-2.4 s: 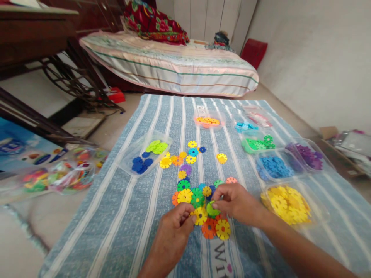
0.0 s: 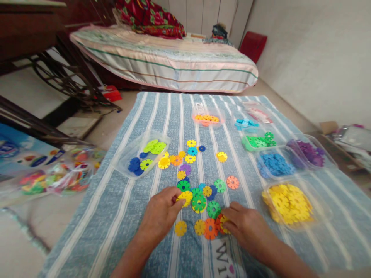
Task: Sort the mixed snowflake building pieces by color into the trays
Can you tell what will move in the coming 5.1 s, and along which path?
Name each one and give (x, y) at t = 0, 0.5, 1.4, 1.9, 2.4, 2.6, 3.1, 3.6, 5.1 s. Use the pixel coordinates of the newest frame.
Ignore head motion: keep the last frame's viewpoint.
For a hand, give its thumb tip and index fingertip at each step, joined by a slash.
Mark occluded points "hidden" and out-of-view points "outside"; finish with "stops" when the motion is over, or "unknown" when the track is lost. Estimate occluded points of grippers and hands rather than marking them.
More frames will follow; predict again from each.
large yellow snowflake piece: (225, 225) (221, 157) (297, 185) hidden hidden hidden hidden hidden hidden
large yellow snowflake piece: (185, 198) (189, 188) (287, 193) hidden hidden hidden hidden hidden hidden
yellow snowflake piece: (222, 157) (222, 158) (294, 184) hidden hidden hidden hidden hidden hidden
orange snowflake piece: (232, 182) (232, 182) (232, 182) (232, 181) (234, 190) (234, 196) (211, 229) (212, 217) hidden
orange snowflake piece: (210, 229) (210, 229) (210, 229) (212, 229) (214, 230) (214, 230) (200, 241) (211, 220) hidden
orange snowflake piece: (220, 222) (220, 222) (220, 222) (229, 226) (229, 221) (217, 229) (206, 237) (213, 219) hidden
green snowflake piece: (220, 185) (220, 185) (220, 185) (220, 185) (220, 185) (220, 185) (220, 185) (220, 185) (213, 208)
left hand: (183, 199)/(181, 205) (188, 188)/(186, 194) (285, 199)/(286, 205) (223, 214)/(223, 215) (227, 220)/(224, 223) (213, 229)/(210, 235) (196, 240)/(200, 242) (205, 216)/(210, 220) (187, 214)/(192, 212)
right hand: (227, 220)/(226, 226) (224, 157)/(223, 151) (297, 188)/(298, 192) (236, 185)/(234, 184) (239, 191)/(235, 184) (238, 200)/(239, 204) (217, 236)/(212, 232) (215, 233)/(210, 228) (218, 215)/(211, 208)

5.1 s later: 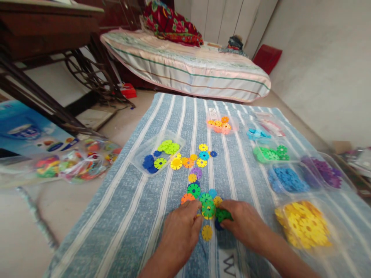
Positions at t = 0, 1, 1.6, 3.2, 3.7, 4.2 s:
green snowflake piece: (223, 215) (221, 221) (225, 196) hidden hidden hidden
green snowflake piece: (224, 217) (222, 221) (227, 198) hidden hidden hidden
green snowflake piece: (208, 207) (204, 196) (218, 193) hidden hidden hidden
dark blue snowflake piece: (219, 224) (219, 224) (221, 203) (149, 157) hidden hidden
small yellow snowflake piece: (217, 202) (217, 202) hidden (216, 199) (221, 197) (210, 196)
dark blue snowflake piece: hidden hidden hidden (215, 204) (220, 202) (203, 199)
left hand: (198, 217)/(202, 215) (202, 196)/(200, 203) (214, 191)/(214, 195) (148, 156)/(150, 152) (161, 165)/(162, 166) (210, 208)/(209, 208)
right hand: (227, 222)/(220, 214) (225, 223)/(222, 220) (221, 196)/(224, 191) (218, 200)/(217, 202) (218, 197)/(222, 201) (207, 194)/(210, 200)

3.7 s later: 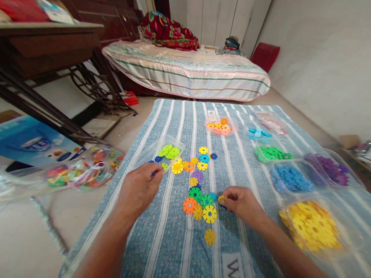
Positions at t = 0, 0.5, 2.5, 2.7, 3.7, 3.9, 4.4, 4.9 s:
lime green snowflake piece: (164, 167) (164, 167) (168, 160) stops
small yellow snowflake piece: (222, 200) (210, 201) hidden hidden hidden hidden hidden hidden
dark blue snowflake piece: (223, 205) (204, 203) hidden hidden hidden hidden hidden hidden
turquoise snowflake piece: (204, 158) (204, 158) (204, 158) (204, 158) (229, 135) (250, 128) hidden hidden
yellow snowflake piece: (177, 168) (177, 168) (177, 168) (177, 168) (177, 168) (177, 168) (180, 165) (188, 167)
left hand: (162, 171)/(163, 172) (211, 212)/(210, 212) (166, 151)/(167, 150) (178, 164)/(178, 166) (182, 180)/(186, 172) (183, 181)/(185, 172) (183, 182)/(183, 170) (189, 172)/(187, 165)
right hand: (220, 200)/(224, 205) (207, 198)/(211, 204) unknown

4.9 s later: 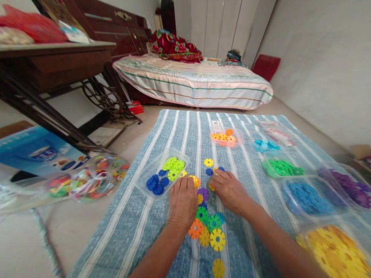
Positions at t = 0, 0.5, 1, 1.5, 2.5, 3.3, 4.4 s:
yellow snowflake piece: (212, 186) (223, 189) (322, 223) hidden hidden hidden hidden
yellow snowflake piece: (194, 181) (195, 177) (195, 177) (195, 177) (207, 191) (208, 195) (203, 183)
yellow snowflake piece: (209, 162) (209, 162) (209, 162) (209, 162) (209, 162) (209, 162) (204, 180)
yellow snowflake piece: (183, 174) (183, 174) (183, 174) (183, 174) (183, 174) (183, 174) (193, 182)
left hand: (195, 188)/(193, 180) (189, 188)/(191, 190) (190, 188)/(191, 190) (189, 193)/(186, 184) (188, 196)/(192, 185) (187, 194)/(190, 183) (187, 191)/(188, 184)
right hand: (217, 189)/(209, 187) (226, 185)/(219, 186) (320, 215)/(310, 205) unknown

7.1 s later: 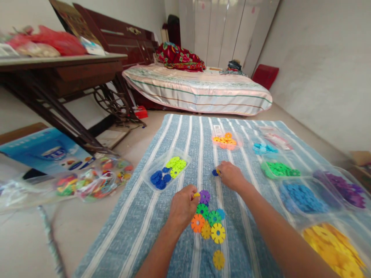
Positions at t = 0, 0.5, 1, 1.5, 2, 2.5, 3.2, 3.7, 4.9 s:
small yellow snowflake piece: (196, 195) (197, 194) (199, 189) (202, 189) (264, 194) hidden hidden hidden hidden
small yellow snowflake piece: (219, 171) (211, 178) (200, 189) (202, 189) (264, 194) hidden hidden hidden hidden
small dark blue snowflake piece: (223, 176) (224, 181) (205, 193) (203, 193) (182, 182) hidden hidden hidden hidden
small dark blue snowflake piece: (215, 172) (215, 172) (215, 172) (215, 172) (215, 172) (215, 172) (202, 175) (189, 179) hidden
purple snowflake piece: (204, 197) (204, 197) (204, 197) (204, 197) (204, 197) (204, 197) (205, 195) (198, 195) (196, 195)
green snowflake piece: (202, 210) (202, 210) (202, 210) (202, 210) (202, 210) (202, 210) (202, 210) (202, 210) (211, 207)
left hand: (196, 198)/(198, 199) (197, 196)/(200, 199) (199, 194)/(200, 190) (206, 197)/(199, 184) (182, 185)/(183, 180) (181, 180)/(182, 180) (204, 196)/(204, 194) (195, 194)/(196, 194) (196, 191)/(195, 188)
right hand: (222, 174)/(219, 175) (223, 184)/(221, 184) (201, 185)/(206, 189) (203, 185)/(206, 189) (262, 191)/(262, 194) unknown

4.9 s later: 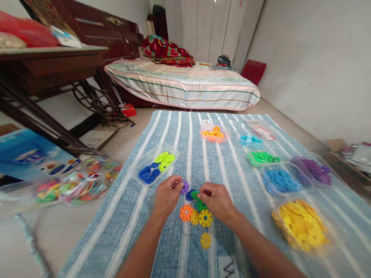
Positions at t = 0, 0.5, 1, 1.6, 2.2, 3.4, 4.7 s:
purple snowflake piece: (184, 187) (243, 169) hidden hidden hidden hidden hidden
green snowflake piece: (198, 197) (226, 214) (251, 219) (227, 217) hidden hidden hidden
green snowflake piece: (203, 206) (203, 206) (203, 206) (203, 206) (203, 206) (221, 203) hidden
orange snowflake piece: (187, 213) (187, 213) (187, 213) (187, 213) (187, 213) (186, 219) (187, 225)
small yellow snowflake piece: (195, 218) (195, 218) (195, 218) (195, 218) (195, 218) (195, 218) (188, 214)
light blue snowflake piece: hidden hidden hidden hidden (210, 208) (210, 208) (200, 221)
left hand: (183, 183)/(183, 181) (242, 165)/(239, 163) (304, 149)/(300, 150) (208, 202)/(205, 207) (191, 204)/(191, 206) (189, 222)/(186, 219) (185, 218)/(189, 215)
right hand: (200, 195)/(201, 199) (229, 219)/(231, 223) (259, 221)/(260, 229) (233, 214)/(237, 225) (247, 173)/(245, 171) (226, 199)/(229, 202) (202, 229)/(200, 214)

